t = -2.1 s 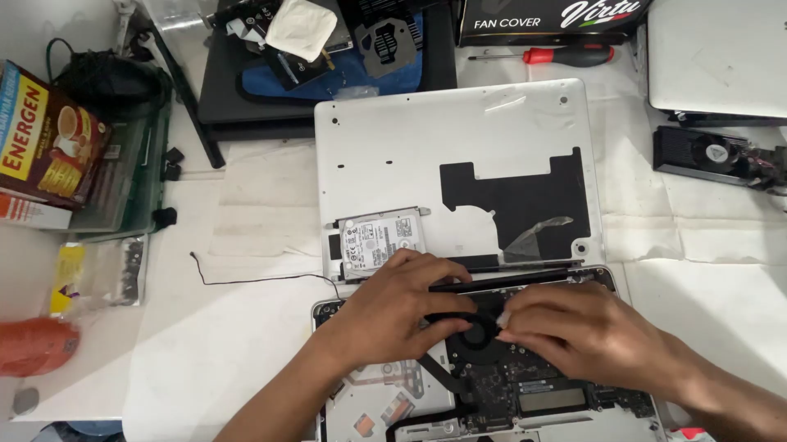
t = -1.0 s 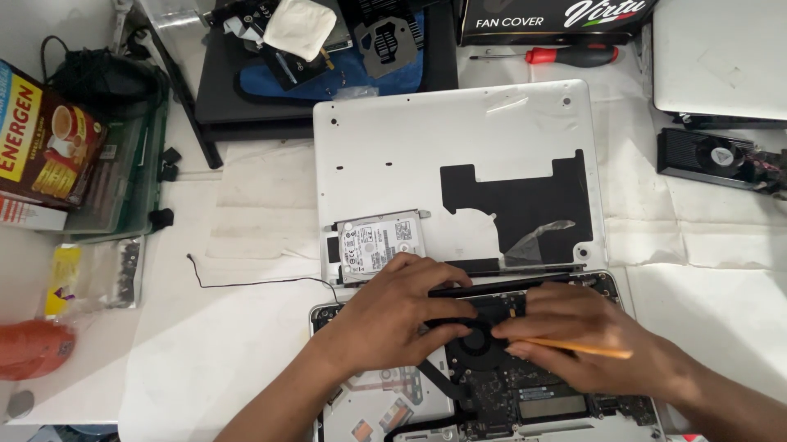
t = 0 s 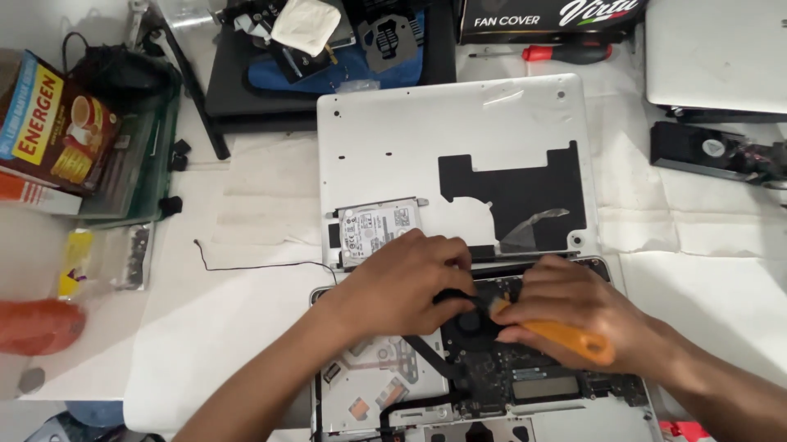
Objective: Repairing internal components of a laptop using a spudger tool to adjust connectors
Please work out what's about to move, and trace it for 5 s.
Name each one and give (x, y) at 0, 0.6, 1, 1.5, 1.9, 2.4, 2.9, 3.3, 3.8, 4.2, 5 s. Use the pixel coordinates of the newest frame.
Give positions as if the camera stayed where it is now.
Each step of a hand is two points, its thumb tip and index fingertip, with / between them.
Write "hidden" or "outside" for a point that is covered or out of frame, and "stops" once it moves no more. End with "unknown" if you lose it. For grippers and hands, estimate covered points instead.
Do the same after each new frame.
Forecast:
small orange-handled brush: (553, 331) (567, 320) (567, 319) (565, 320) (541, 336) (503, 367) (511, 359) (513, 356) (518, 357) (516, 353) (512, 346)
left hand: (470, 307)/(471, 300) (491, 303)/(492, 292) stops
right hand: (497, 344)/(498, 326) (514, 332)/(509, 313) (520, 333)/(516, 321) (516, 328)/(514, 315) (490, 342)/(494, 336) (463, 376)/(481, 364) (476, 365)/(503, 360) (472, 363)/(501, 354) (469, 363)/(488, 350) (472, 359)/(498, 352) (475, 353)/(505, 347)

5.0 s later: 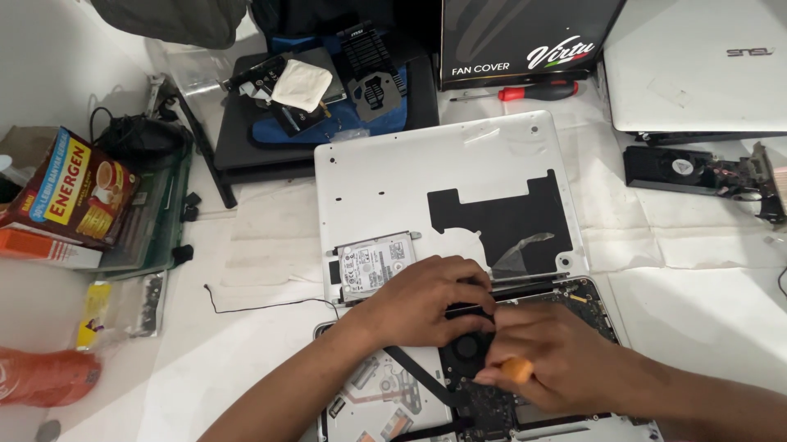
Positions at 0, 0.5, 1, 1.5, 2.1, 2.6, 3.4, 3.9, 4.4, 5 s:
small orange-handled brush: (510, 367) (516, 367) (512, 361) (517, 366) (516, 368) (511, 363) (517, 356) (515, 348) (525, 354) hidden
right hand: (474, 375)/(504, 369) (469, 373)/(483, 364) (474, 369)/(502, 367) (468, 369)/(476, 359) (466, 376)/(483, 366) (466, 371)/(485, 364) (474, 362)/(486, 361) (481, 353)/(516, 360) (482, 356)/(499, 356) (607, 304)/(612, 301)

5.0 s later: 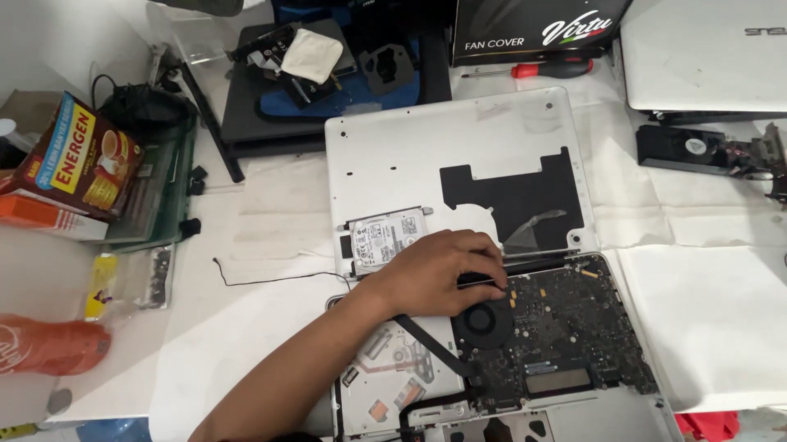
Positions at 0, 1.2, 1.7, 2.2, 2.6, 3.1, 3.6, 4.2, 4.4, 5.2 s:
small orange-handled brush: hidden hidden hidden hidden (521, 341) (540, 361) (540, 356) (534, 351) (532, 350) (544, 346)

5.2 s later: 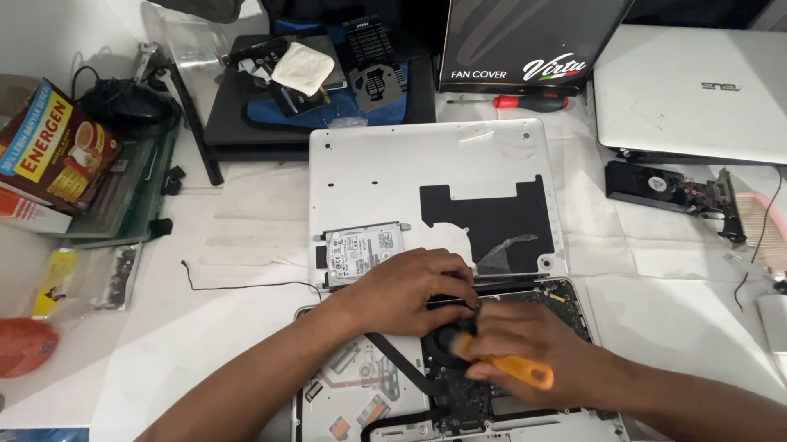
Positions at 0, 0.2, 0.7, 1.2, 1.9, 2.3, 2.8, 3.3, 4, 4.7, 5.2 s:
small orange-handled brush: (507, 362) (507, 361) (503, 355) (502, 355) (506, 352) (503, 353) (506, 346) (510, 343) (510, 344) stops
right hand: (464, 370)/(470, 361) (463, 366)/(474, 359) (465, 360)/(472, 356) (462, 360)/(477, 356) (463, 358)/(476, 356) (463, 356)/(477, 356) (464, 354)/(471, 350) (467, 349)/(482, 351) (466, 347)/(483, 350) (466, 351)/(472, 352) (462, 352)/(485, 351)

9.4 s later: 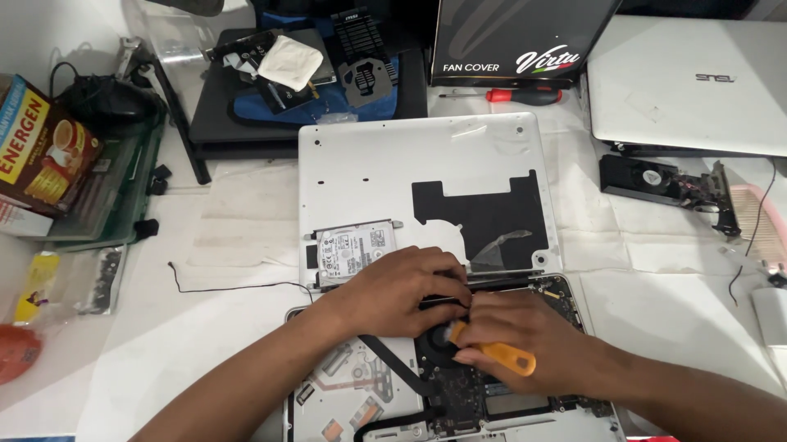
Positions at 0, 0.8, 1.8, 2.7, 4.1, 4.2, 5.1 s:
small orange-handled brush: (493, 349) (505, 351) (501, 342) (510, 336) (510, 326) stops
right hand: (455, 355)/(466, 352) (459, 350)/(482, 354) (461, 343)/(478, 342) (467, 336)/(468, 333) (469, 328)/(468, 328) (468, 328)/(465, 328) (473, 324)/(471, 324)

